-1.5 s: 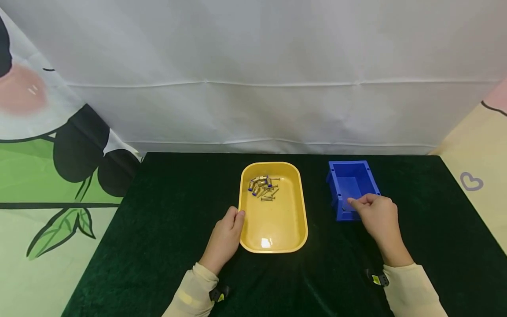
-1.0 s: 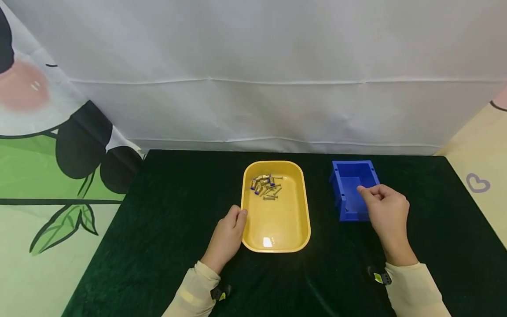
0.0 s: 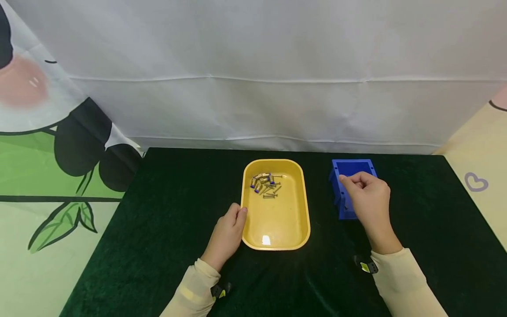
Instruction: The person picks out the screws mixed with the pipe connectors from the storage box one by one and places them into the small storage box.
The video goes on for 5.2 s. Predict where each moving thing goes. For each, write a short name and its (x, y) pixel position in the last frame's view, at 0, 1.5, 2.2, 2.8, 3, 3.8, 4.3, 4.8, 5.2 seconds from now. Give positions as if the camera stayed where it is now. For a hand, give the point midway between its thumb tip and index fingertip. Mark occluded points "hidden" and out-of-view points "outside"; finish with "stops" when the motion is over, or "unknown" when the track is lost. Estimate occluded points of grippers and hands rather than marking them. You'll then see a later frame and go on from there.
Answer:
right hand: (335, 180) (307, 186) (292, 186) (273, 179) (265, 177) (256, 177) (256, 185) stops

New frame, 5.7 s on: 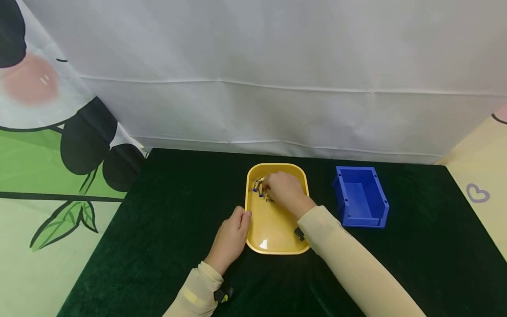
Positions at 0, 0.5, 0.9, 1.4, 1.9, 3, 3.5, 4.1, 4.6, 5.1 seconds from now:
silver screw: hidden hidden hidden hidden hidden (271, 183) (285, 182) (307, 182) (323, 179) (326, 180)
right hand: (258, 188) (259, 189) (260, 191) (263, 194) (261, 194) (269, 184) (284, 185) (305, 186) (322, 185) (326, 185)

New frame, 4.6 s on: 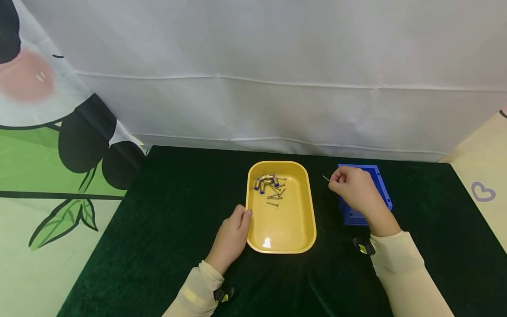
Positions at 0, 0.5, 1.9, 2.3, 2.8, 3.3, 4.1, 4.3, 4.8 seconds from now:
silver screw: (326, 178) (328, 178) (347, 183) (355, 186) (358, 194) hidden hidden hidden hidden
right hand: (324, 183) (328, 183) (346, 188) (354, 190) (356, 199) (351, 191) (288, 186) (276, 190) (266, 188)

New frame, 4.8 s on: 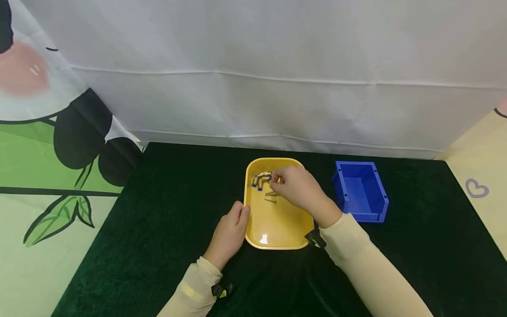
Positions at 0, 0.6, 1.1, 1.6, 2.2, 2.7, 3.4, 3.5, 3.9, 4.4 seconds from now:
silver screw: hidden hidden hidden hidden hidden hidden (266, 179) (266, 178) (280, 173) (310, 175)
right hand: (265, 185) (261, 185) (263, 194) (267, 196) (268, 195) (268, 197) (262, 182) (263, 179) (277, 174) (307, 179)

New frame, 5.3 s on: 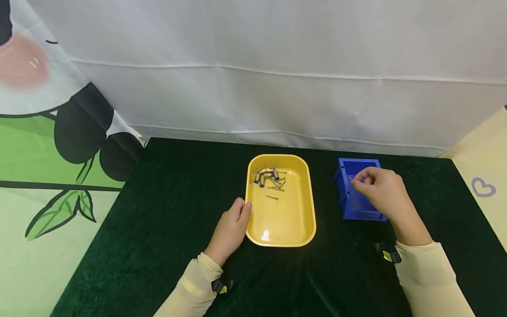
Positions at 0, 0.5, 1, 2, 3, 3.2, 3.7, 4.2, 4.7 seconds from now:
silver screw: (351, 180) (356, 188) (359, 191) hidden hidden hidden hidden (370, 201) (370, 201)
right hand: (346, 181) (351, 189) (355, 193) (355, 198) (332, 173) (325, 173) (316, 184) (306, 183) (288, 184)

